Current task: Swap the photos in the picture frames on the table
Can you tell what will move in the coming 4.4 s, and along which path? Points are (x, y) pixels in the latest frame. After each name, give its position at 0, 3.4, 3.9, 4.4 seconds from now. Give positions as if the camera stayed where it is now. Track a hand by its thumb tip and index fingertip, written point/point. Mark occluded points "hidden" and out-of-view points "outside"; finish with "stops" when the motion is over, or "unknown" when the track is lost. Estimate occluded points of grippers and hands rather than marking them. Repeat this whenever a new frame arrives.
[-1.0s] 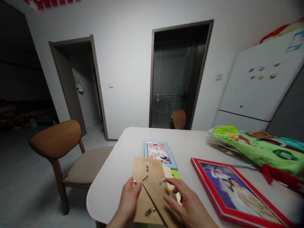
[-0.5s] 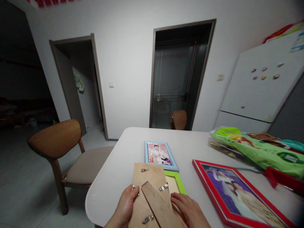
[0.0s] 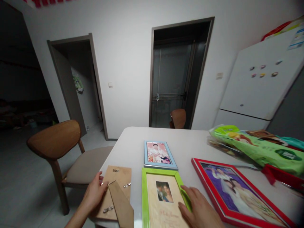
green picture frame: (166, 201) (166, 192) stops
brown backing board with stand: (115, 193) (114, 193) (148, 195) (167, 198)
right hand: (182, 201)/(180, 187) (125, 219)/(125, 199) outside/(154, 208) (182, 222)/(176, 208)

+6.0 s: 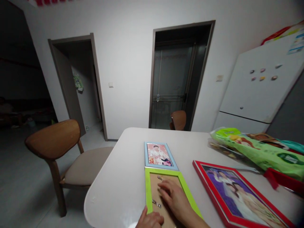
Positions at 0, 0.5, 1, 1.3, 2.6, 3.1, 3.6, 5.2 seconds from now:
green picture frame: hidden hidden (170, 205) (168, 211) hidden hidden (235, 183) hidden
right hand: (161, 188)/(157, 186) (162, 173)/(163, 176) (161, 172)/(162, 174) (170, 226)/outside unknown

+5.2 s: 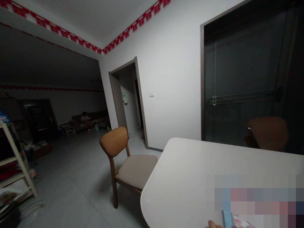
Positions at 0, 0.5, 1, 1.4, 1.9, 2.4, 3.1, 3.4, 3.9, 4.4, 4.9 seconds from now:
light blue picture frame: hidden (222, 206) outside outside outside outside outside outside outside outside outside
brown backing board with stand: hidden (224, 206) outside outside outside outside outside outside (189, 201) (176, 204) (175, 199)
pink portrait photo with cream card back: hidden hidden hidden hidden hidden hidden hidden hidden (228, 222) (228, 222) (214, 208)

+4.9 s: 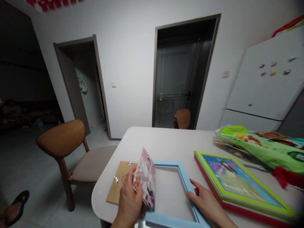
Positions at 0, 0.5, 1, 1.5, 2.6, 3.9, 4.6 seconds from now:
brown backing board with stand: (123, 182) (123, 182) (123, 182) (123, 182) (125, 188) (169, 195) (165, 190)
pink portrait photo with cream card back: (146, 180) (140, 189) (150, 180) (171, 191) (170, 194) hidden hidden
left hand: (139, 187)/(138, 171) (137, 219)/(140, 190) (142, 184)/(142, 175) (168, 221)/(162, 196) (118, 216)/(118, 191) outside/(167, 217) outside/(164, 216)
right hand: (187, 189)/(186, 179) (159, 187)/(160, 175) (165, 175)/(160, 167) (178, 179)/(171, 171) (139, 209)/(130, 191) (183, 189)/(177, 187) (165, 202)/(158, 192)

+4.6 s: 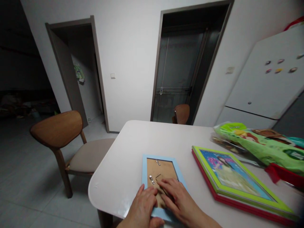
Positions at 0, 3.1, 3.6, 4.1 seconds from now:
green picture frame: (231, 175) (180, 165) (168, 162) (168, 162)
light blue picture frame: (162, 186) (171, 147) (163, 144) (164, 152)
pink portrait photo with cream card back: hidden (171, 147) (163, 143) (170, 153)
red picture frame: (233, 205) (175, 168) (163, 161) (163, 161)
left hand: (162, 227)/(160, 208) (161, 149)/(159, 147) (148, 138)/(144, 135) (183, 141)/(159, 115)
right hand: (162, 194)/(155, 185) (186, 151)/(181, 153) unknown

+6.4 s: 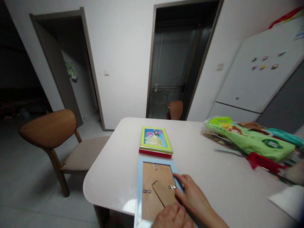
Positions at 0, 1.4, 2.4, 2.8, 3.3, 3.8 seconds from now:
light blue picture frame: (160, 193) (160, 190) (163, 191) (164, 196) (167, 192) (177, 191)
brown backing board with stand: (160, 192) (158, 188) (161, 189) (163, 186) (122, 181) (120, 182)
pink portrait photo with cream card back: (158, 147) (158, 147) (158, 147) (158, 147) (158, 147) (176, 189)
right hand: (179, 187)/(174, 174) (162, 214)/(157, 210) (169, 200)/(164, 183) (172, 192)/(165, 179) (182, 182)/(180, 169) (187, 173)/(188, 162)

